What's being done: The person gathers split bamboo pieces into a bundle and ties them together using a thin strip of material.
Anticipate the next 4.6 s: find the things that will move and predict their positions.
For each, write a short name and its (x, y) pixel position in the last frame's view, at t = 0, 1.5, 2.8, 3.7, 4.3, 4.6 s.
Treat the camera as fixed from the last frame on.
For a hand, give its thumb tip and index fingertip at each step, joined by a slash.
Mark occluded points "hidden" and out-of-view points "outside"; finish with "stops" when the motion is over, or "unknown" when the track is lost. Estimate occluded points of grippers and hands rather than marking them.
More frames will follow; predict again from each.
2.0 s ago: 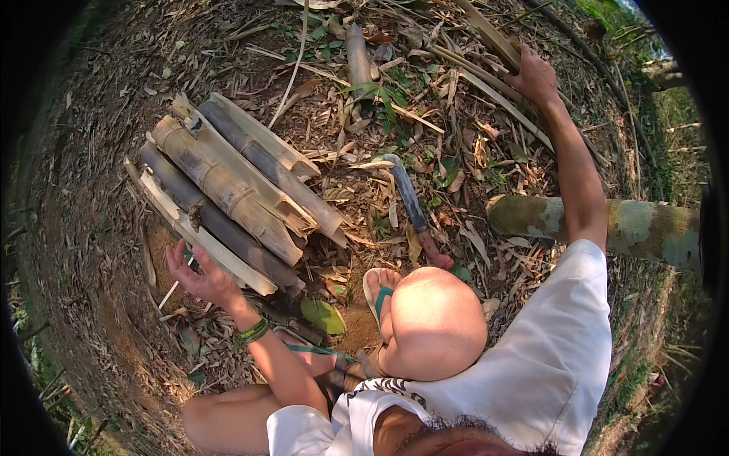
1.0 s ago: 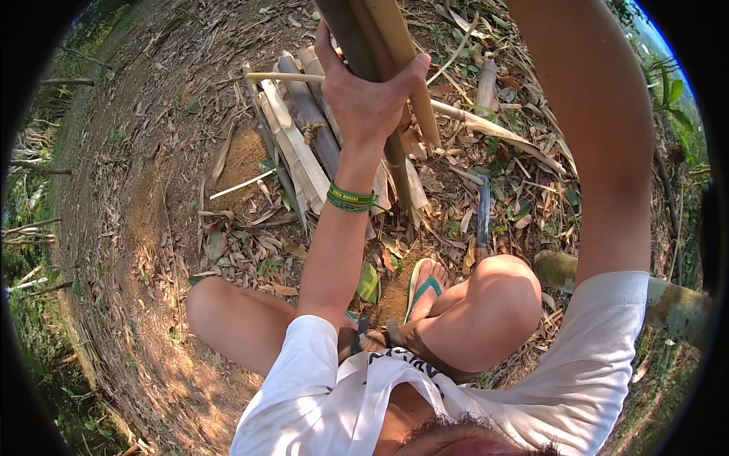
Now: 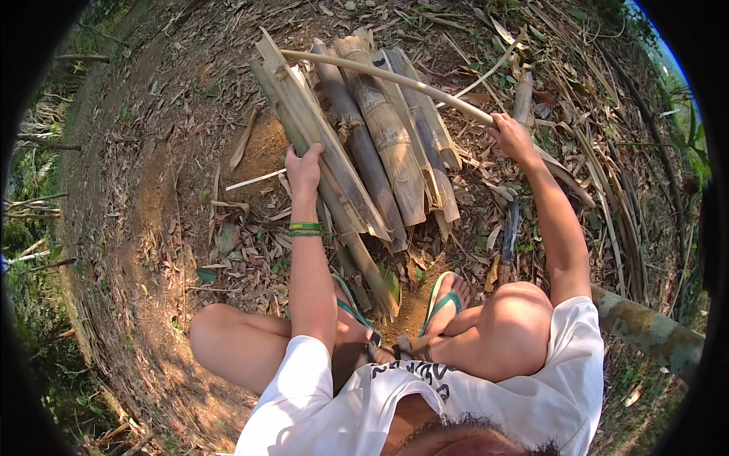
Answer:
bunch of green and tan bamboo slats: (322, 154) (343, 131) (351, 117) stops
long narrow bamboo slat: (456, 104) (472, 153) hidden hidden hidden hidden
bunch of tan bamboo slats: hidden hidden (618, 218) (602, 145) (436, 107) (417, 128)
left hand: (319, 145)/(308, 140) (333, 118)/(315, 102) (287, 121)/(260, 114) (502, 118)/(461, 54) (454, 84)/(427, 71) (413, 84)/(376, 93)
right hand: (487, 125)/(492, 114) (429, 124)/(433, 101) (621, 225)/(630, 207) (618, 80)/(619, 68) (454, 49)/(457, 44) (449, 156)/(447, 132)

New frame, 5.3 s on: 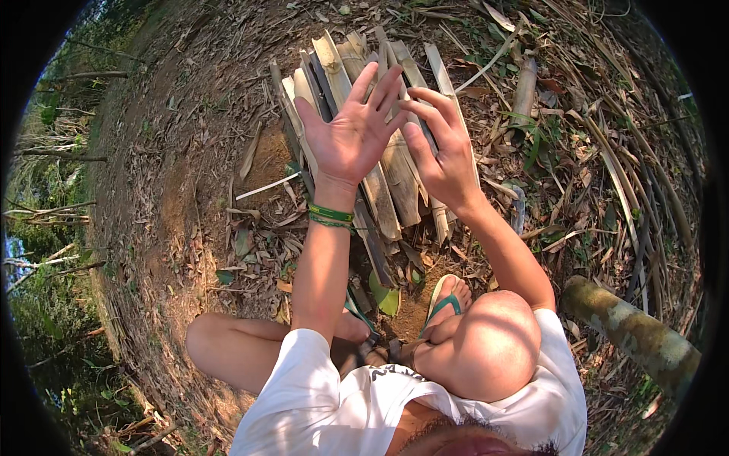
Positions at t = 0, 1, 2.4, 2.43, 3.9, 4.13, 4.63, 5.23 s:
bunch of tan bamboo slats: (439, 114) (451, 130) (457, 129) (457, 129) (416, 116) (416, 110) (426, 122) (426, 122)
left hand: (289, 98)/(378, 67) (277, 119)/(278, 109) (259, 169)/(267, 163) (259, 170)/(267, 163) (266, 169)/(272, 165) (270, 161)/(275, 157) (245, 159)/(268, 155) (232, 166)/(230, 171)
right hand: (408, 130)/(408, 103) (449, 168)/(461, 163) (470, 154)/(478, 145) (469, 153)/(477, 144) (418, 158)/(421, 125) (409, 158)/(406, 128) (515, 128)/(513, 127) (639, 249)/(648, 251)

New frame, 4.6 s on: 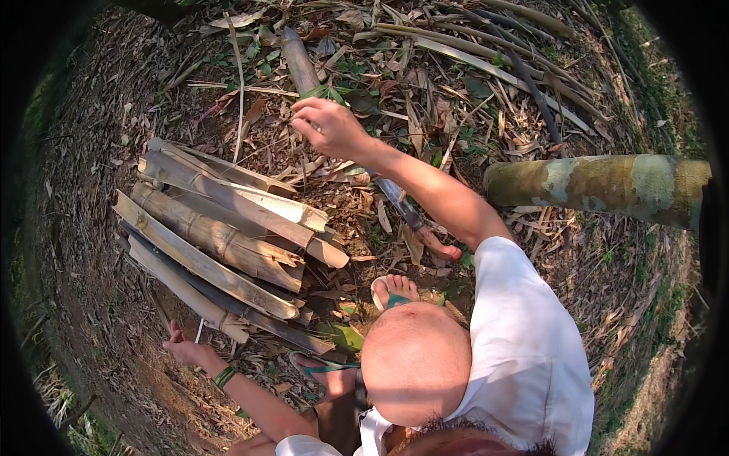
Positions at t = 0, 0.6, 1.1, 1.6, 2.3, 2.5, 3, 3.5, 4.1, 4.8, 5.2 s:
dark split bamboo pieces: (530, 85) (524, 69) (480, 57) (487, 44) (492, 18) (473, 2) outside (132, 355) (157, 297) (206, 282) (223, 287)
thin tan bamboo stick: hidden (471, 50) (510, 68) (530, 59) outside outside (292, 14) stops
left hand: (163, 343)/(173, 324) (163, 350)/(167, 351) (159, 342)/(161, 345) (163, 359)/(166, 358) (121, 350)/(114, 339) (125, 344)/(115, 333) (125, 362)/(133, 334) (181, 237)/(153, 203) (164, 274)/(156, 261) (175, 254)/(171, 265) (206, 252)/(176, 258)
right hand: (301, 123)/(302, 120) (527, 83)/(538, 76) (502, 76)/(500, 58) (491, 59)/(488, 54) outside unknown

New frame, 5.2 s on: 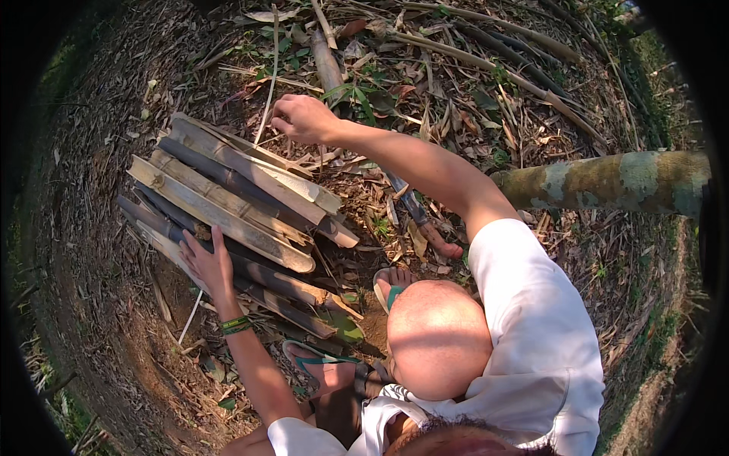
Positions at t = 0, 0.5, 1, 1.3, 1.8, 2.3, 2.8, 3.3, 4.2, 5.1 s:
bunch of tan bamboo slats: (256, 173) (256, 173) (256, 173) (256, 173) (256, 173) (256, 173) (256, 173) (256, 173) (256, 173) (275, 192)
dark split bamboo pieces: (228, 260) (201, 251) stops
dark green bamboo pole: (518, 63) (518, 63) (518, 63) (518, 63) (506, 51) (524, 44) (458, 58) (134, 285) (224, 185) (241, 195)
thin pale tying strip: (272, 78) (272, 78) (272, 78) (272, 78) (272, 78) (272, 78) (272, 78) (272, 78) (288, 67) (280, 85)
left hand: (216, 224)/(183, 228) (393, 159)/(369, 133) (410, 167)/(368, 137) (407, 176)/(368, 146) (410, 174)/(370, 146) (419, 164)/(372, 136) (293, 103)/(298, 103) (201, 167)/(187, 173) (188, 301)/(204, 303) (170, 308)/(178, 299)
right hand: (277, 122)/(282, 116) (489, 61)/(491, 61) (493, 55)/(500, 46) (495, 58)/(498, 42) (482, 45)/(483, 39) (486, 16)/(490, 7) unknown

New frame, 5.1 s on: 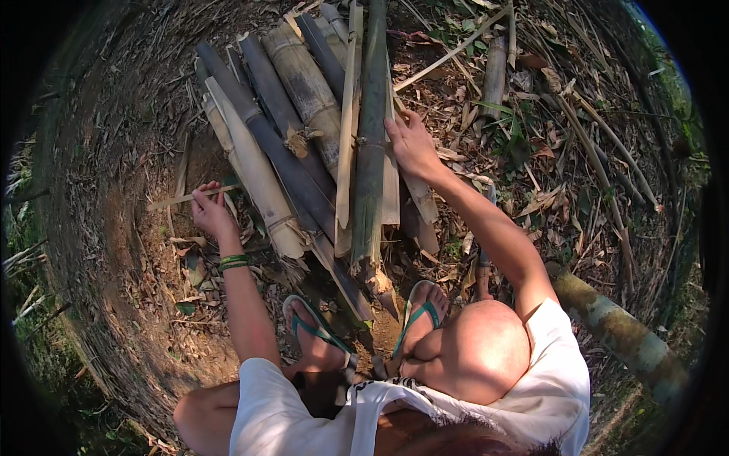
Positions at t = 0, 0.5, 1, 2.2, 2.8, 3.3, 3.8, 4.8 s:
pile of split bamboo: (319, 131) (319, 131) (319, 131) (327, 155) (318, 155) (321, 160) (316, 160) (318, 169)
bunch of green and tan bamboo slats: (347, 120) (347, 120) (347, 120) (347, 120) (347, 120) (347, 120) (347, 120) (323, 123)
dark green bamboo pole: (370, 137) (366, 152) (366, 152) (366, 152) (366, 152) (366, 152) (362, 155) (362, 157)
thin pale tying strip: (447, 57) (435, 57) (354, 15) (309, 86) (300, 110) (297, 119) (311, 109) (315, 110)
left hand: (192, 195)/(206, 189) (192, 199)/(205, 190) (185, 172)/(207, 179) (252, 103)/(254, 104) (249, 149)/(250, 152) (272, 153)/(261, 165) (251, 140)/(260, 144) (254, 138)/(263, 156)
right hand: (385, 122)/(390, 112) (409, 75)/(421, 79) (344, 33)/(351, 41) (345, 88)/(346, 81) (328, 113)/(331, 109) (333, 118)/(329, 116) (322, 166)/(377, 118) (352, 203)/(385, 143)

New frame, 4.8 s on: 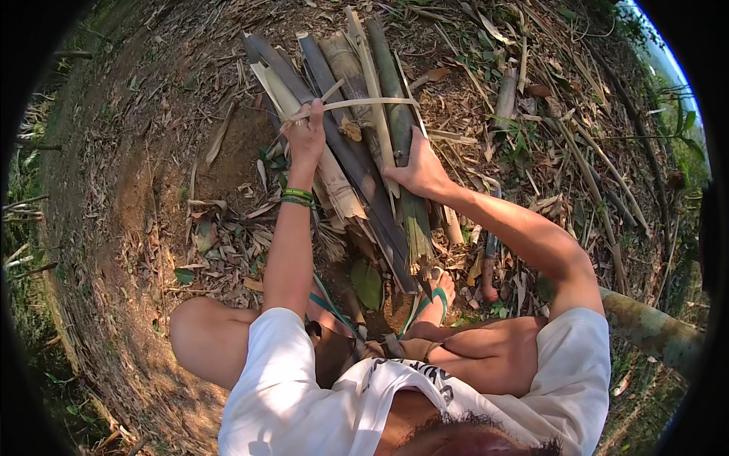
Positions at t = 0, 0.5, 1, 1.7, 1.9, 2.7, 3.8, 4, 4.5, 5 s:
pile of split bamboo: (355, 148) (357, 150) (360, 145) (359, 149) (356, 150) (359, 148) (351, 136) (347, 136) (346, 142) (341, 134)
bunch of green and tan bamboo slats: (374, 103) (333, 132) (330, 126) (330, 126) (330, 126) (331, 138) (334, 112) (328, 111) (329, 122) (328, 124)
dark green bamboo pole: (400, 137) (365, 145) (367, 156) (367, 156) (367, 156) (374, 159) (365, 138) (360, 139) (358, 148) (358, 145)
thin pale tying strip: (359, 101) (358, 103) (363, 102) (361, 104) (349, 106) (309, 111) (334, 96) (333, 97) (325, 101) (320, 98)
left hand: (317, 100)/(315, 122) (312, 102)/(309, 125) (314, 102)/(310, 125) (308, 108)/(308, 119) (308, 107)/(307, 127) (307, 107)/(293, 88) (313, 89)/(306, 74) (310, 88)/(301, 78) (311, 116)/(282, 123) (301, 92)/(304, 104)
right hand: (387, 172)/(418, 130) (394, 221)/(405, 162) (422, 153)/(436, 146) (406, 157)/(414, 148) (379, 132)/(381, 110) (314, 78)/(312, 89) (367, 60)/(353, 72) (360, 63)/(344, 76) (345, 66)/(333, 81) (341, 67)/(331, 81)

